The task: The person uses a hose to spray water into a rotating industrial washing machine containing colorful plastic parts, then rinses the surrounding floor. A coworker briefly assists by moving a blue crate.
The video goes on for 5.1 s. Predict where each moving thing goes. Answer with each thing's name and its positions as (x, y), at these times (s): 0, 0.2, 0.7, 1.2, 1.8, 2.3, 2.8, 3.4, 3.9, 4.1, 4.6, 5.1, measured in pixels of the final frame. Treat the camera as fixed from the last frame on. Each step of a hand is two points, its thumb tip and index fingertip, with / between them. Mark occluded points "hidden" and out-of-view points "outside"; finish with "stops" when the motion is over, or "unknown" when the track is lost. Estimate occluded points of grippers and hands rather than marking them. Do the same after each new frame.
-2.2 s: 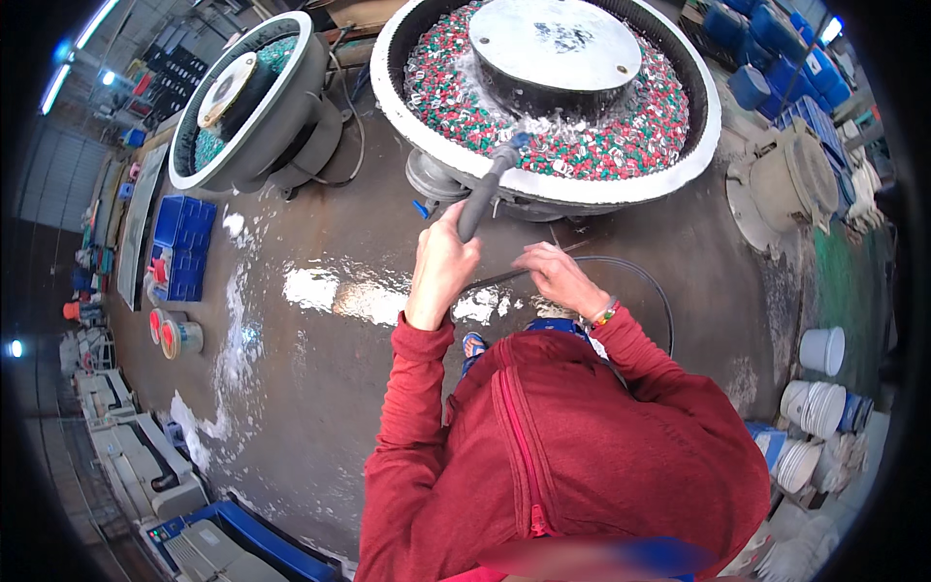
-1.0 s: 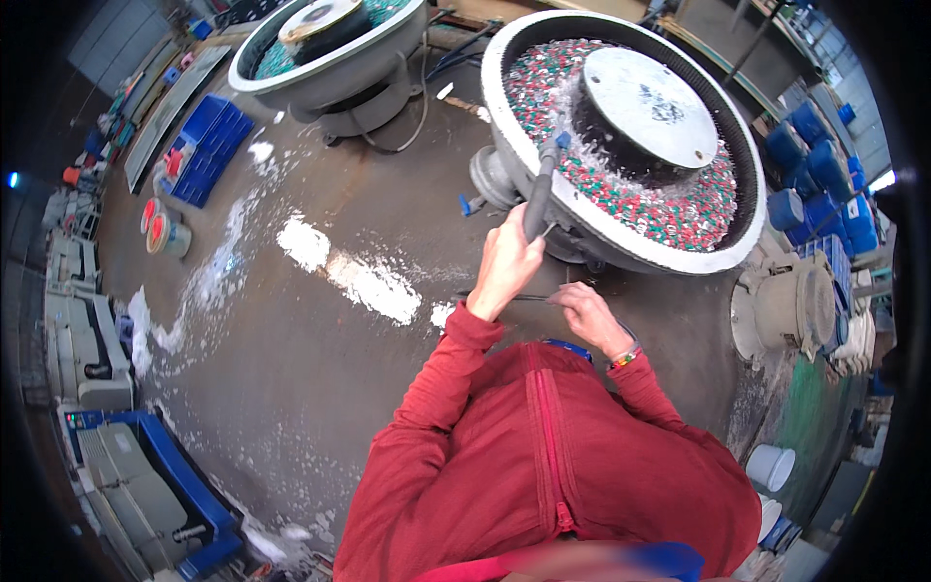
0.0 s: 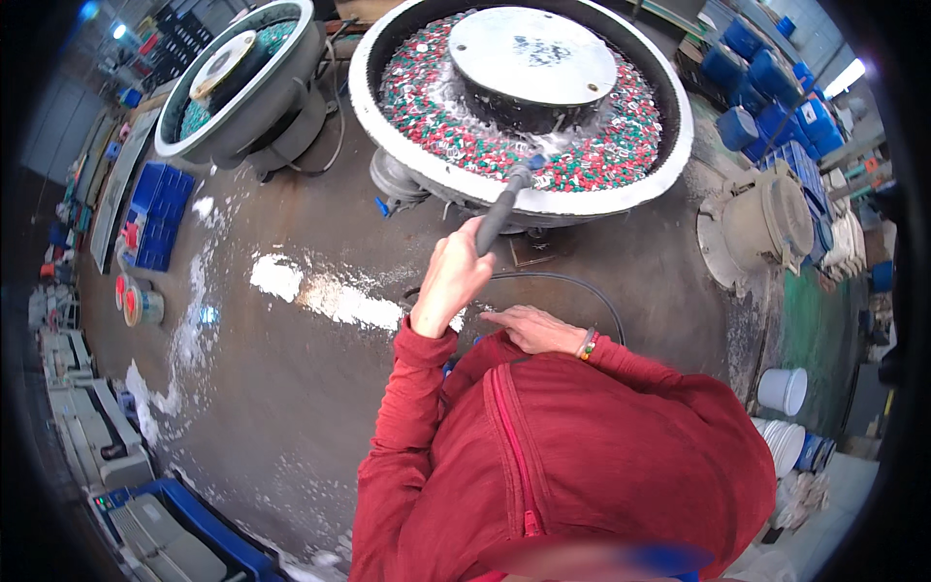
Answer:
grey water hose with blue valve nozzle: (499, 212) (478, 207) (452, 200) (442, 197) (387, 202) (380, 201) (440, 212) (405, 173) (388, 184) (382, 202) (425, 216) (332, 250)
left hand: (484, 254)/(481, 220) (474, 247)/(465, 216) (460, 238)/(442, 210) (454, 239)/(433, 207) (378, 243)/(375, 212) (375, 247)/(369, 216) (421, 256)/(421, 222) (412, 211)/(397, 184) (381, 228)/(372, 196) (377, 249)/(371, 218) (400, 260)/(391, 223) (330, 302)/(316, 271)
right hand: (510, 329)/(483, 312) (523, 326)/(496, 309) (515, 322)/(494, 312) (494, 331)/(477, 321) (427, 155)/(435, 126) (406, 161)/(406, 131) (479, 201)/(482, 159) (434, 144)/(422, 111) (413, 138)/(412, 114) (411, 147)/(405, 124) (452, 153)/(450, 133) (348, 174)/(332, 168)

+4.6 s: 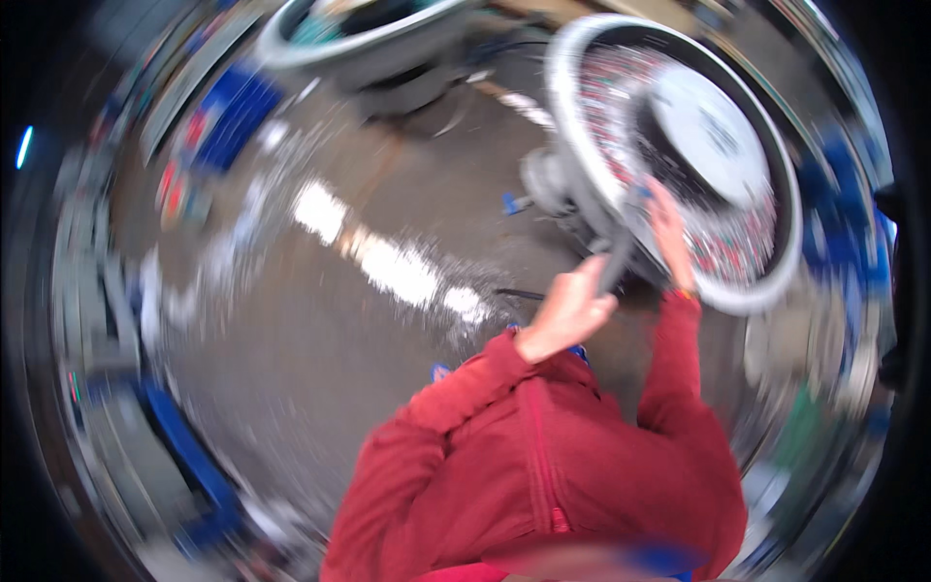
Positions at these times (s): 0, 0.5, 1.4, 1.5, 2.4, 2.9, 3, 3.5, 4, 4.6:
grey water hose with blue valve nozzle: (618, 255) (512, 248) (362, 493) (355, 499) (285, 470) (243, 485) (242, 483) (259, 492) (223, 437) (209, 325)
left hand: (608, 297)/(604, 255) (508, 307)/(496, 267) (364, 476)/(361, 482) (358, 485)/(355, 491) (289, 454)/(290, 460) (247, 472)/(247, 481) (248, 471)/(247, 481) (259, 480)/(261, 485) (226, 427)/(226, 427) (216, 334)/(217, 328)
right hand: (646, 200)/(647, 179) (552, 175)/(534, 159) (356, 355)/(341, 367) (331, 320)/(318, 333) (310, 214)/(310, 222) (332, 206)/(335, 210) (324, 216)/(326, 222) (219, 311)/(225, 315) (235, 284)/(242, 287) (315, 227)/(319, 225)

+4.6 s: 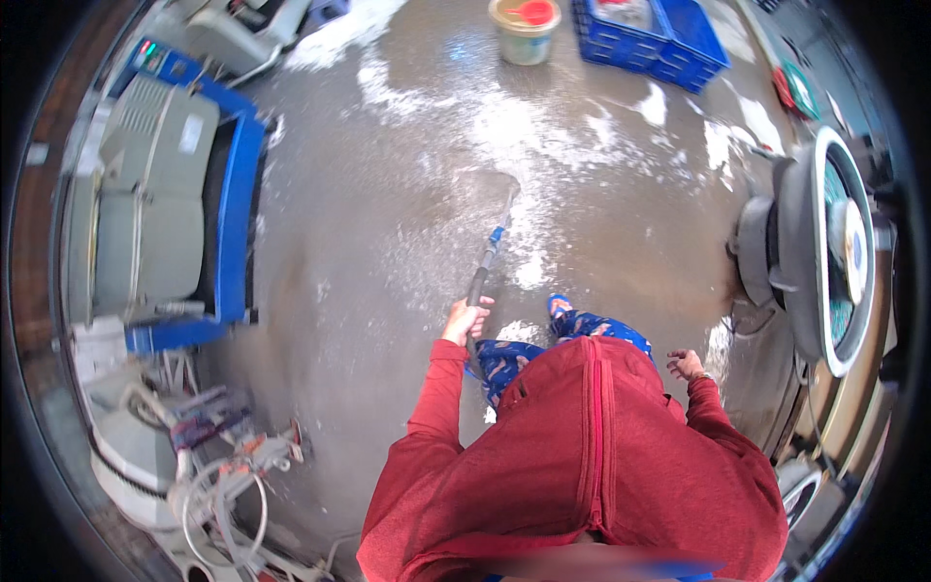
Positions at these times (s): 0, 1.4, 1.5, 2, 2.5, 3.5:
grey water hose with blue valve nozzle: (479, 281) (551, 164) (558, 151) (551, 76) (490, 42) (458, 20)
left hand: (486, 314)/(490, 302) (575, 179)/(569, 173) (582, 168)/(578, 160) (586, 100)/(578, 101) (525, 47)/(518, 46) (480, 26)/(475, 26)
right hand: (670, 366)/(666, 356) (738, 258)/(735, 258) (742, 192)/(736, 190) (507, 22)/(502, 42) (433, 24)/(420, 24) (425, 4)/(425, 6)

